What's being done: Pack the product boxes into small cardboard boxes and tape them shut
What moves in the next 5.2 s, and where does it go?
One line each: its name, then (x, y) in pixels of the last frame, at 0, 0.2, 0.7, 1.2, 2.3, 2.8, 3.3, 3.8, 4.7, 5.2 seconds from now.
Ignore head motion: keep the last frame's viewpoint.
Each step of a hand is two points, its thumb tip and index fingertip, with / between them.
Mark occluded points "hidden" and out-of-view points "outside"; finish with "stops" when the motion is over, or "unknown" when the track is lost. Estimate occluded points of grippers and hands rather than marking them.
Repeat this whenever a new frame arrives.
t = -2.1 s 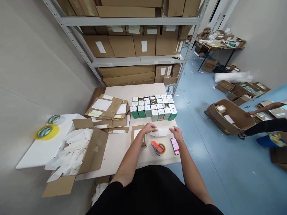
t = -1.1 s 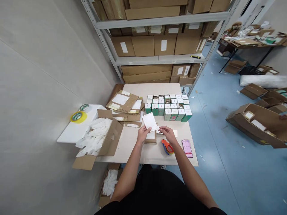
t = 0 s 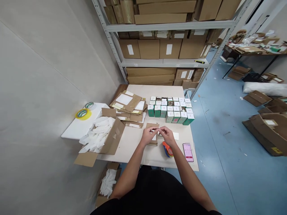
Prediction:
white adhesive label: (154, 130) (154, 129) (149, 131) (129, 136) outside outside (61, 168) (135, 132) (151, 132) (152, 132)
left hand: (158, 130)/(158, 129) (152, 127)/(155, 129) (145, 130)/(147, 134) (123, 136)/(126, 138) outside outside (70, 175)/(71, 174) (131, 139)/(128, 140) (145, 137)/(146, 137) (146, 137)/(145, 137)
right hand: (159, 130)/(159, 132) (159, 131)/(158, 133) (156, 130)/(157, 134) (136, 136)/(138, 136) (68, 201)/(73, 197) (71, 191)/(76, 187) (65, 170)/(71, 173) (136, 137)/(137, 139) (152, 137)/(154, 136) (152, 137)/(155, 137)

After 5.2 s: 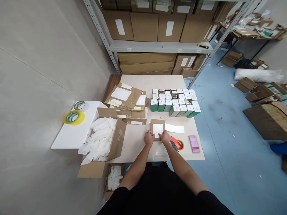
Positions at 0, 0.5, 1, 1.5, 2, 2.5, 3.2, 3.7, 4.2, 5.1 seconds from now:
small taped cardboard box: (158, 130) (156, 129) (149, 129) (151, 124) (146, 124) (112, 152) outside outside outside hidden
left hand: (153, 134)/(151, 134) (155, 139)/(156, 132) (146, 138)/(143, 130) (150, 140)/(144, 129) (152, 143)/(142, 134) (121, 199)/(102, 193) outside outside outside (166, 134)/(163, 129)
right hand: (159, 134)/(162, 134) (161, 136)/(162, 134) (151, 137)/(153, 133) (156, 135)/(157, 129) (160, 137)/(157, 129) (128, 180)/(121, 169) outside outside outside (180, 133)/(178, 127)

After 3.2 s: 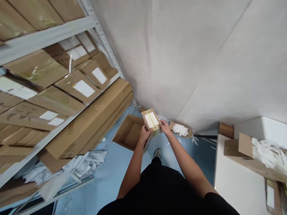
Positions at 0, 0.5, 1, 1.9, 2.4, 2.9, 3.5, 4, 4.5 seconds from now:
small taped cardboard box: (152, 121) (142, 129) (142, 129) hidden hidden hidden hidden hidden hidden
left hand: (153, 128)/(148, 123) (141, 122)/(137, 119) (187, 119)/(186, 115) outside outside outside outside outside outside
right hand: (160, 125)/(157, 121) (154, 118)/(154, 113) (197, 125)/(200, 120) outside outside outside outside outside outside

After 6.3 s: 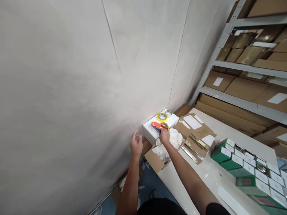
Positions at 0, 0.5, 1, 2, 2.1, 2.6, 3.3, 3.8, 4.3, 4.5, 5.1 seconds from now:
strip of white labels: (233, 202) (233, 202) (233, 202) (227, 198) (226, 196) (227, 199) (237, 200) outside outside outside outside
left hand: (140, 136)/(138, 130) (146, 134)/(145, 129) (195, 143)/(195, 138) (225, 189)/(218, 179) (224, 189)/(215, 179) (221, 190)/(219, 187) (240, 201)/(242, 191) (261, 213)/(263, 210) outside/(258, 213) outside/(253, 213) (248, 206)/(245, 199)
right hand: (160, 133)/(160, 130) (159, 132)/(160, 126) (204, 155)/(205, 149) outside/(242, 209) outside/(239, 210) outside/(238, 210) (263, 214)/outside outside outside outside outside

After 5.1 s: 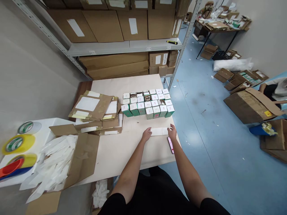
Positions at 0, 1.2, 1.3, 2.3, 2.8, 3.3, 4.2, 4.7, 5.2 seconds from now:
green and white product box: (150, 113) (146, 119) (141, 122) (119, 146) (117, 150) (116, 146) (114, 147) (113, 151) (113, 151)
light green bottle: hidden hidden hidden hidden (118, 151) (116, 145) (107, 145) (92, 149) (93, 153)
left hand: (152, 132)/(152, 128) (144, 124)/(143, 118) (138, 127)/(134, 121) (118, 149)/(121, 142) (118, 141)/(119, 139) (116, 150)/(116, 139) (116, 151)/(114, 137) (102, 161)/(95, 135) (96, 148)/(87, 130)
right hand: (168, 128)/(170, 124) (148, 120)/(147, 117) unknown

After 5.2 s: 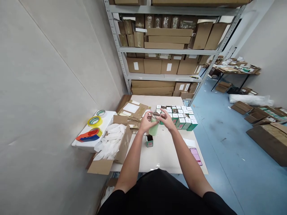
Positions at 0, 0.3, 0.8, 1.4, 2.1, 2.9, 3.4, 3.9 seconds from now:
light green bottle: (154, 124) (156, 123) (155, 123) (156, 121) (156, 121) (154, 121) (152, 122) (150, 128)
left hand: (159, 121)/(153, 111) (157, 117)/(151, 108) (158, 117)/(149, 106) (158, 116)/(149, 106) (160, 116)/(149, 105) (157, 116)/(148, 106) (154, 117)/(146, 107) (150, 119)/(146, 113)
right hand: (157, 118)/(159, 109) (158, 129)/(161, 115) (156, 131)/(160, 116) (154, 131)/(164, 115) (154, 130)/(164, 115) (153, 130)/(162, 116) (150, 132)/(159, 117) (148, 136)/(156, 122)

